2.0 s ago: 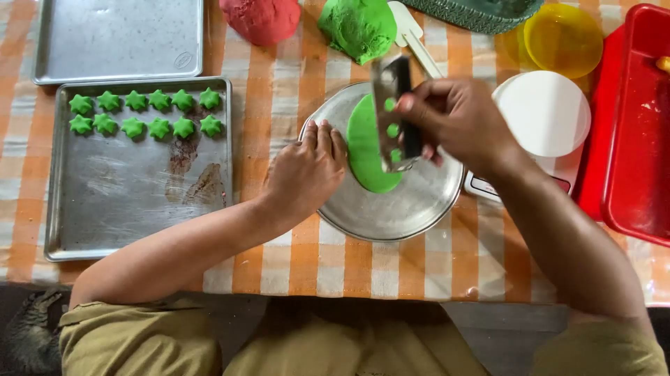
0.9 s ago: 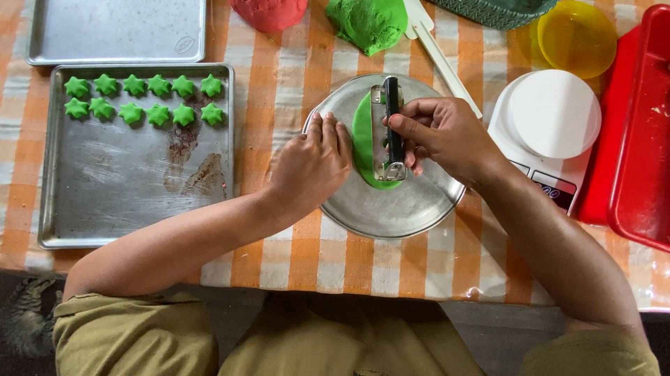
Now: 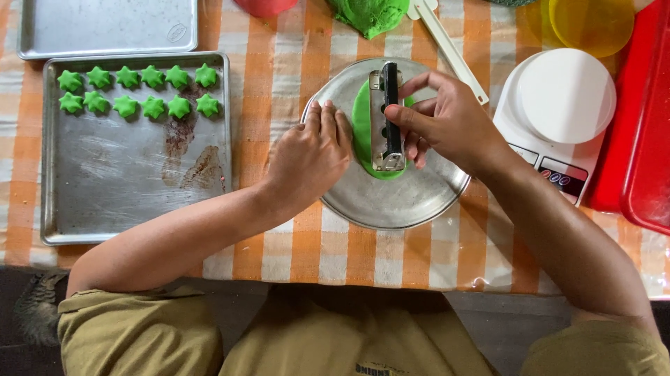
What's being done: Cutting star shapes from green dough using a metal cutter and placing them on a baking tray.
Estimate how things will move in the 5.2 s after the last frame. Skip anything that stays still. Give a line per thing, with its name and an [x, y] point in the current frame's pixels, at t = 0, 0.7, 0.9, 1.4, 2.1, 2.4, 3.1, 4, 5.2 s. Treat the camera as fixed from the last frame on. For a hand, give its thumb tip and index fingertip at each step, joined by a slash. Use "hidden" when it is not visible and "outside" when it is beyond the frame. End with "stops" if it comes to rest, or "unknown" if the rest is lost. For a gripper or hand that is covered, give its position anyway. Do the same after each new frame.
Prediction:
left hand: [338, 136]/[337, 111] [332, 130]/[338, 110] [334, 127]/[338, 110] [333, 130]/[339, 109] [335, 131]/[340, 111] [334, 131]/[341, 108] [336, 133]/[341, 108] [335, 133]/[343, 111] [379, 144]/[395, 103]
right hand: [387, 112]/[398, 103] [347, 82]/[380, 26] [347, 92]/[372, 43] [339, 98]/[367, 48] [342, 101]/[368, 53] [338, 100]/[366, 50] [336, 102]/[373, 48] [351, 103]/[379, 35] [416, 103]/[409, 74]

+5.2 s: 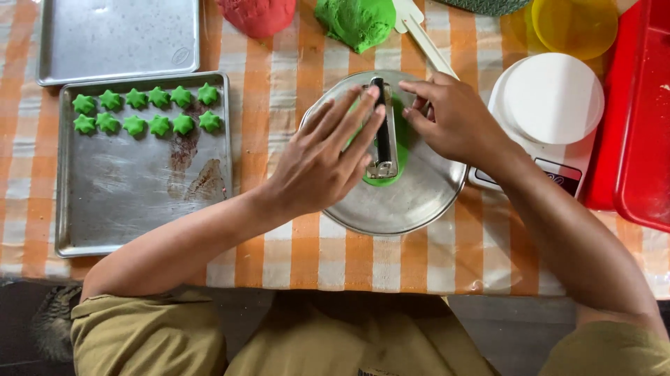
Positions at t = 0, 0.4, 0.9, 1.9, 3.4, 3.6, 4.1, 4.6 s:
flattened piece of green dough: [387, 139] [400, 138] [407, 138] [414, 136] [420, 128] [420, 128] [416, 135] [415, 137]
left hand: [370, 150]/[382, 111] [378, 163]/[389, 123] [380, 167]/[389, 123] [388, 173]/[394, 123] stops
right hand: [406, 111]/[398, 83] [396, 120]/[394, 93] [396, 119]/[402, 110] [411, 129]/[405, 116] [445, 112]/[438, 116] [422, 117]/[415, 110] [409, 153]/[418, 147] [399, 160]/[404, 146]

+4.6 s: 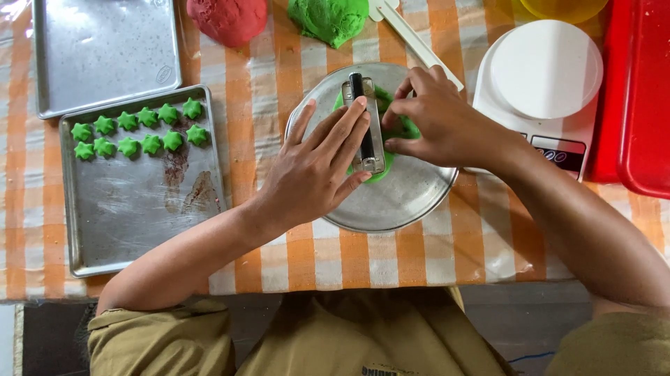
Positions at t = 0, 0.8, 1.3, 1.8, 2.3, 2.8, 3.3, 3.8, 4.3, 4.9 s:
flattened piece of green dough: [392, 127] [397, 141] [400, 145] [405, 136] [365, 141] [365, 141] [365, 141] [389, 124] [392, 143] [363, 156]
left hand: [371, 170]/[368, 117] [364, 163]/[370, 117] [359, 160]/[371, 117] [359, 162]/[369, 119] [319, 128]/[332, 105] [333, 153]/[329, 122] [348, 182]/[347, 167] [367, 171]/[383, 143] [360, 163]/[383, 147] [362, 188]/[351, 175]
right hand: [384, 152]/[389, 137] [412, 161]/[417, 153] [386, 101]/[388, 96] [374, 80]/[366, 82] [317, 90]/[341, 48] [371, 104]/[366, 81] [361, 99]/[362, 94] [394, 163]/[385, 119] [408, 203]/[406, 201] [373, 194]/[364, 170]

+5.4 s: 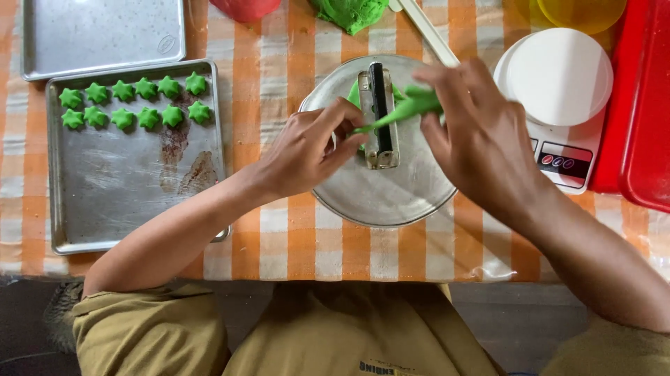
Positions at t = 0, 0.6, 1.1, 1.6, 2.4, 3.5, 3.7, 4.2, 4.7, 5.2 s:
flattened piece of green dough: [408, 107] [353, 100] [350, 107] [346, 96] [343, 93] [353, 50] [343, 63] [378, 34] [434, 88] [432, 118]
left hand: [366, 140]/[362, 128] [356, 149]/[350, 107] [352, 153]/[347, 99] [340, 112]/[335, 75] [343, 118]/[344, 76] [317, 75]/[317, 66] [324, 76]/[322, 65] [383, 152]/[396, 130] [379, 153]/[396, 131] [375, 146]/[394, 132]
right hand: [426, 106]/[424, 73] [383, 73]/[381, 68] [371, 77]/[378, 72] [365, 75]/[377, 73] [368, 78]/[378, 74] [396, 34]/[378, 14] [343, 80]/[339, 44] [387, 32]/[375, 23] [458, 82]/[427, 73] [441, 91]/[448, 62]

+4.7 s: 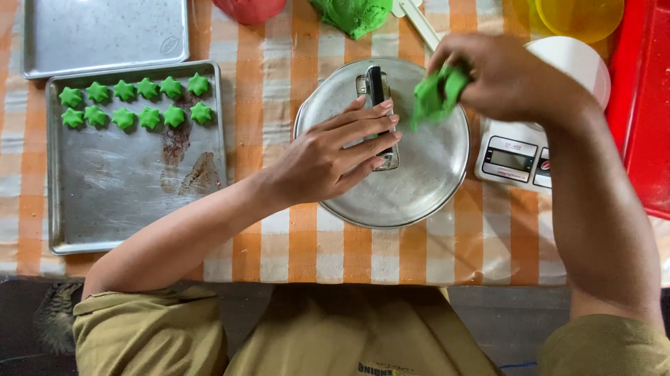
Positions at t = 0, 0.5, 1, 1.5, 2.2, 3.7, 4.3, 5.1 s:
flattened piece of green dough: [438, 94] [436, 124] [445, 97] [479, 29] [483, 53] [480, 16] [453, 40] [432, 49]
white plastic spatula: [424, 29] [424, 29] [424, 29] [424, 29] [424, 29] [442, 21] [429, 29] [429, 29]
left hand: [383, 157]/[400, 137] [378, 151]/[398, 137] [374, 150]/[398, 137] [375, 149]/[398, 137] [373, 148]/[398, 136] [373, 147]/[398, 137] [371, 149]/[396, 137] [352, 153]/[352, 111]
right hand: [461, 89]/[431, 79] [445, 97]/[452, 68] [449, 93]/[434, 80] [466, 19]/[476, 8] [474, 13]/[474, 13] [480, 5]/outside [427, 44]/[433, 19] [363, 111]/[368, 61]

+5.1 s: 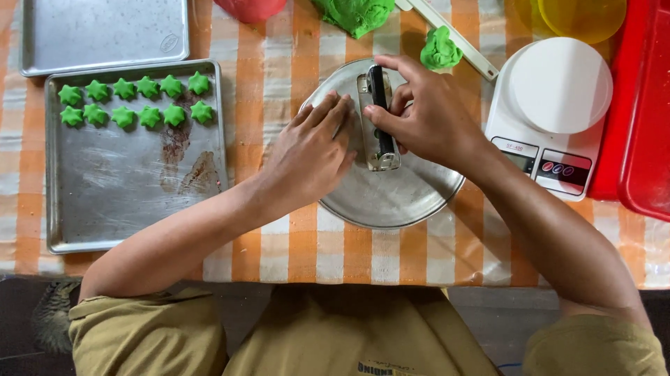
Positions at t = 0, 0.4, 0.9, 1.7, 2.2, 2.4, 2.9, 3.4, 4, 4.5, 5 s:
metal cutter with black handle: [379, 117] [379, 119] [378, 118] [381, 115] [385, 113] [389, 110] [418, 91] [427, 114] [423, 118] stops
green dough star: hidden hidden hidden hidden hidden hidden [389, 114] [382, 139] stops
left hand: [353, 153]/[353, 111] [353, 152]/[352, 113] [354, 152]/[351, 115] [354, 153]/[352, 112] [357, 154]/[352, 112] [357, 155]/[352, 112] [356, 154]/[352, 112] [356, 154]/[353, 113] [357, 152]/[365, 108] [374, 161]/[395, 135] [394, 144]/[424, 137]
right hand: [365, 111]/[370, 61] [370, 107]/[375, 69] [370, 107]/[374, 69] [373, 100]/[378, 62] [380, 96]/[381, 60] [387, 92]/[387, 54] [420, 67]/[421, 26] [428, 88]/[423, 45] [425, 105]/[424, 66] [419, 103]/[424, 60] [421, 106]/[418, 66]

